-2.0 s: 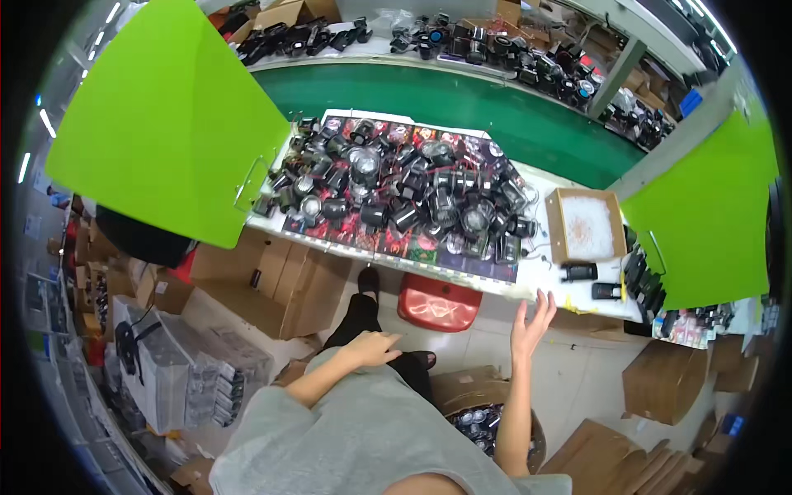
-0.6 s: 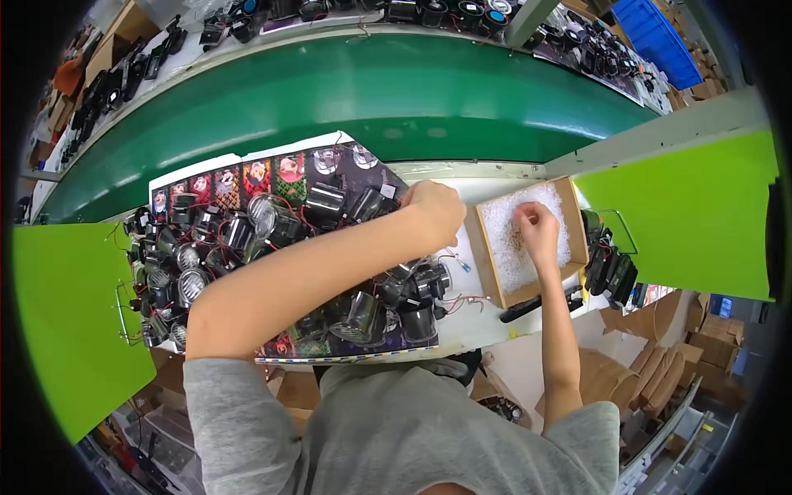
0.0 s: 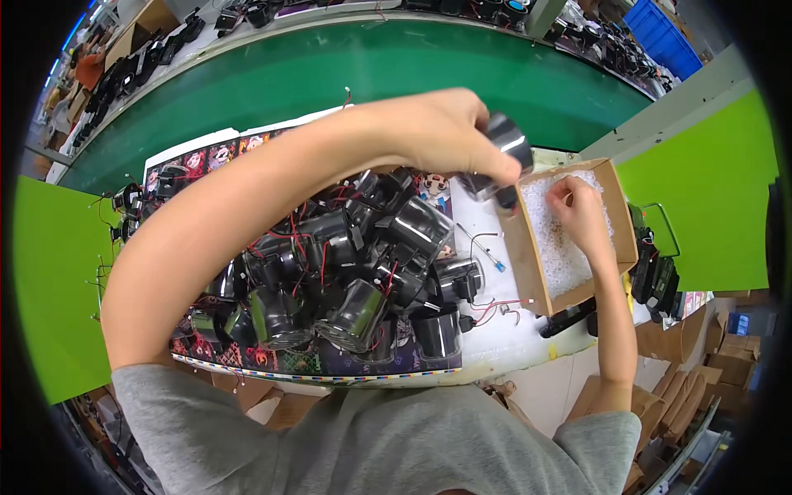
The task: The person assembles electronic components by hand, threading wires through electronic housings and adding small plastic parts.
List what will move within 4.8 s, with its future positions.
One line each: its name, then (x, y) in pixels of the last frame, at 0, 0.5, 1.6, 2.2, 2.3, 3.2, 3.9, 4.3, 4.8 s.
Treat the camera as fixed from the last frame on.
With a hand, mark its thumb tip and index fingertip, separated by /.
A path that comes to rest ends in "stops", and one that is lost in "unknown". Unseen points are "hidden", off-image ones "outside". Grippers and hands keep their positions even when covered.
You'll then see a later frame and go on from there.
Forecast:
black cylindrical housing with wires: (495, 156) (425, 412) (497, 360) (489, 373) (490, 371) (483, 378) (486, 387) (492, 376) (480, 383)
left hand: (504, 183)/(489, 164) (433, 442)/(407, 393) (507, 371)/(493, 334) (528, 344)/(543, 321) (524, 348)/(541, 329) (505, 376)/(510, 334) (501, 382)/(505, 355) (497, 370)/(501, 343) (478, 375)/(497, 359)
right hand: (552, 197)/(558, 193) (572, 194)/(577, 197) (530, 348)/(536, 334) (575, 341)/(587, 334) (550, 342)/(554, 335) (538, 376)/(547, 367) (548, 382)/(559, 370) (579, 357)/(568, 338) (496, 227)/(480, 200)

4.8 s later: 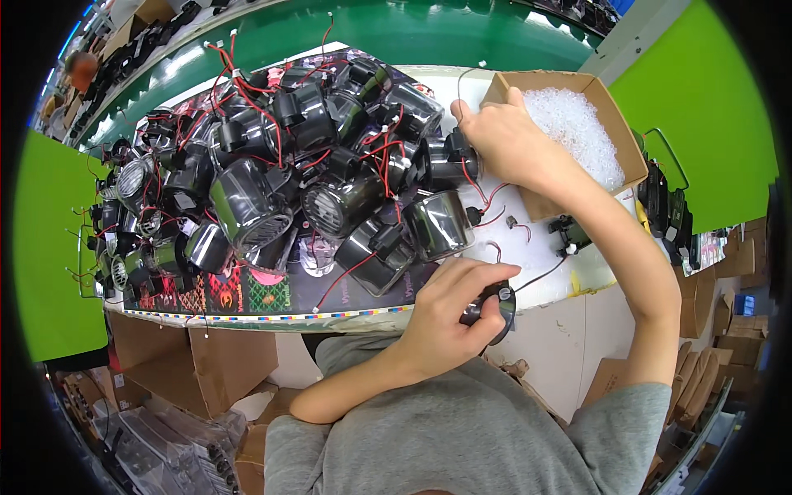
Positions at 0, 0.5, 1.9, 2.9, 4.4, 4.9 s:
black cylindrical housing with wires: (491, 309) (507, 291) (514, 287) (519, 280) (510, 263) (510, 256)
left hand: (488, 301)/(510, 270) (502, 289)/(520, 257) (517, 282)/(535, 250) (516, 278)/(537, 244) (551, 236)/(559, 222) (554, 227)/(558, 216)
right hand: (487, 139)/(466, 114) (619, 178)/(614, 172) (527, 313)/(536, 269) (540, 291)/(548, 262) (559, 150)/(562, 146) (582, 149)/(585, 147)

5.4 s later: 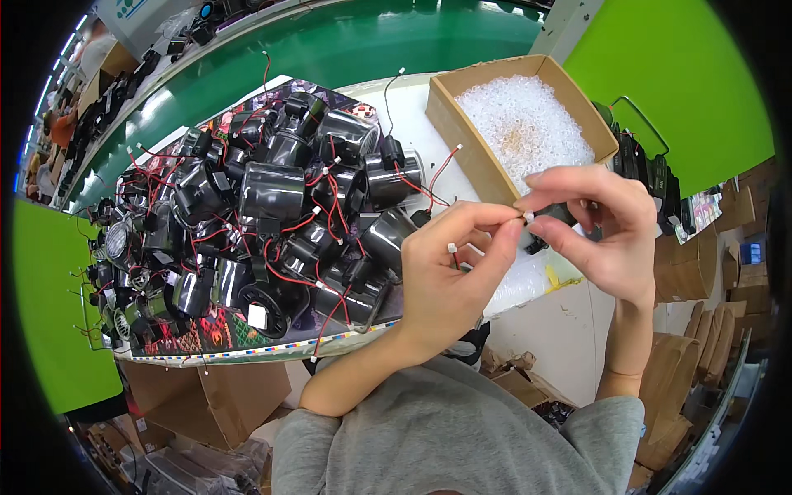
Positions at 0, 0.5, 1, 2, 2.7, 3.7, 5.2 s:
black cylindrical housing with wires: (470, 264) (484, 274) (472, 303) (482, 267) (489, 272) (483, 272) (490, 276)
left hand: (513, 230)/(517, 220) (519, 241)/(520, 228) (442, 277)/(422, 287) (492, 266)/(495, 236) (493, 273)/(496, 235) (487, 269)/(491, 241) (488, 274)/(497, 253)
right hand: (539, 226)/(534, 187) (551, 242)/(548, 217) (570, 265)/(576, 261) (528, 276)/(504, 248) (515, 281)/(504, 252) (509, 282)/(498, 253) (544, 273)/(529, 255)

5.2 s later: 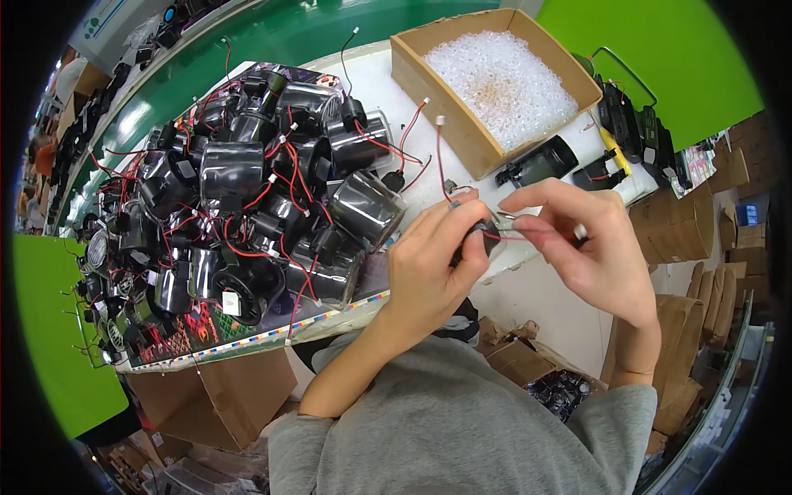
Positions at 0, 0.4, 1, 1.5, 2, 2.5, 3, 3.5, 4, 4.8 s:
black cylindrical housing with wires: (476, 238) (475, 250) (473, 254) (273, 49) (228, 59) (209, 65) stops
black cylindrical housing with wires: (324, 264) (324, 264) (324, 264) (324, 264) (324, 264) (324, 264) (324, 264) (340, 270) (358, 277) (343, 279)
thin metal tool with blue end: (506, 217) (495, 197) hidden hidden (504, 88) (514, 79) hidden hidden hidden hidden
left hand: (474, 234)/(481, 210) (458, 212)/(472, 200) (449, 208)/(466, 206) outside (271, 31)/outside (326, 317)/(283, 288) (359, 298)/(369, 280) (379, 269)/(372, 248) (371, 280)/(346, 226) (298, 314)/(301, 297)
right hand: (535, 228)/(515, 207) (477, 225)/(481, 194) (472, 221)/(479, 195) (519, 86)/(518, 83) (509, 113)/(512, 104) (523, 98)/(524, 96) (483, 191)/(480, 168) (405, 270)/(395, 247) (396, 256)/(397, 236) (403, 261)/(403, 244)

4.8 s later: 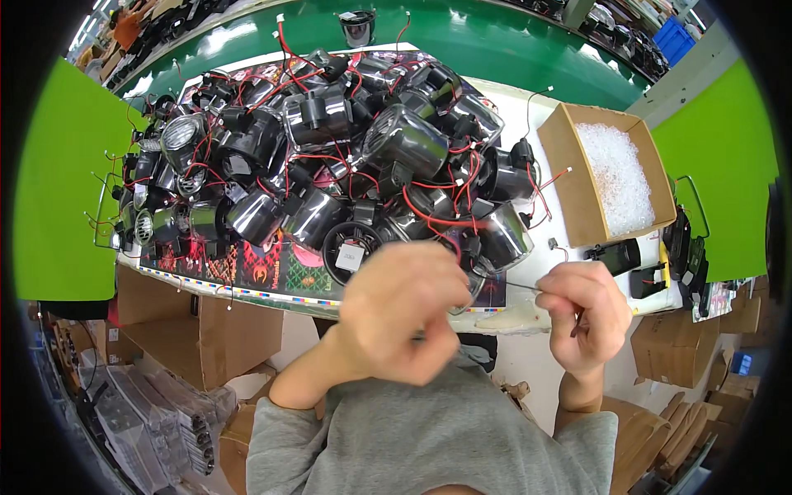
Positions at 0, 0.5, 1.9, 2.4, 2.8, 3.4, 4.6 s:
black cylindrical housing with wires: (468, 285) hidden (501, 299) (494, 303) (501, 302) (502, 299) (501, 312)
left hand: (426, 301)/(457, 288) (533, 272)/(540, 248) (504, 292)/(516, 261) (499, 304)/(510, 248) (492, 296)/(515, 252) (493, 303)/(512, 250) (495, 300)/(513, 264)
right hand: (531, 289)/(549, 278) (551, 255)/(595, 218) (519, 320)/(530, 274) (512, 306)/(514, 291) (538, 317)/(531, 272) (523, 324)/(522, 294) (519, 316)/(522, 283)

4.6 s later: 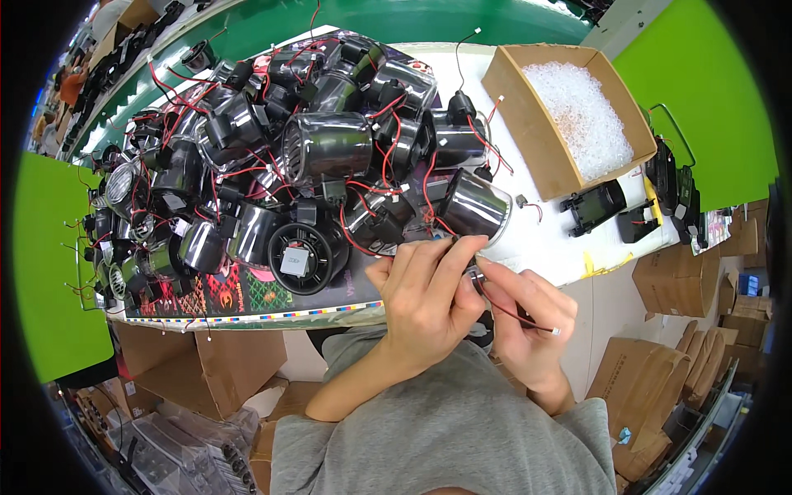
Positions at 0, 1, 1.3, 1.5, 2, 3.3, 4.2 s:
black cylindrical housing with wires: (476, 287) (463, 271) (464, 266) (462, 272) (460, 280) hidden (454, 269)
left hand: (465, 277)/(475, 235) (448, 260)/(458, 232) (455, 261)/(461, 235) (454, 264)/(460, 243) (462, 276)/(479, 244) (417, 253)/(423, 247) (518, 194)/(520, 190)
right hand: (496, 289)/(488, 255) (481, 293)/(474, 250) (477, 274)/(481, 240) (461, 266)/(474, 249) (589, 99)/(592, 101) (587, 98)/(586, 93) (552, 183)/(553, 157)

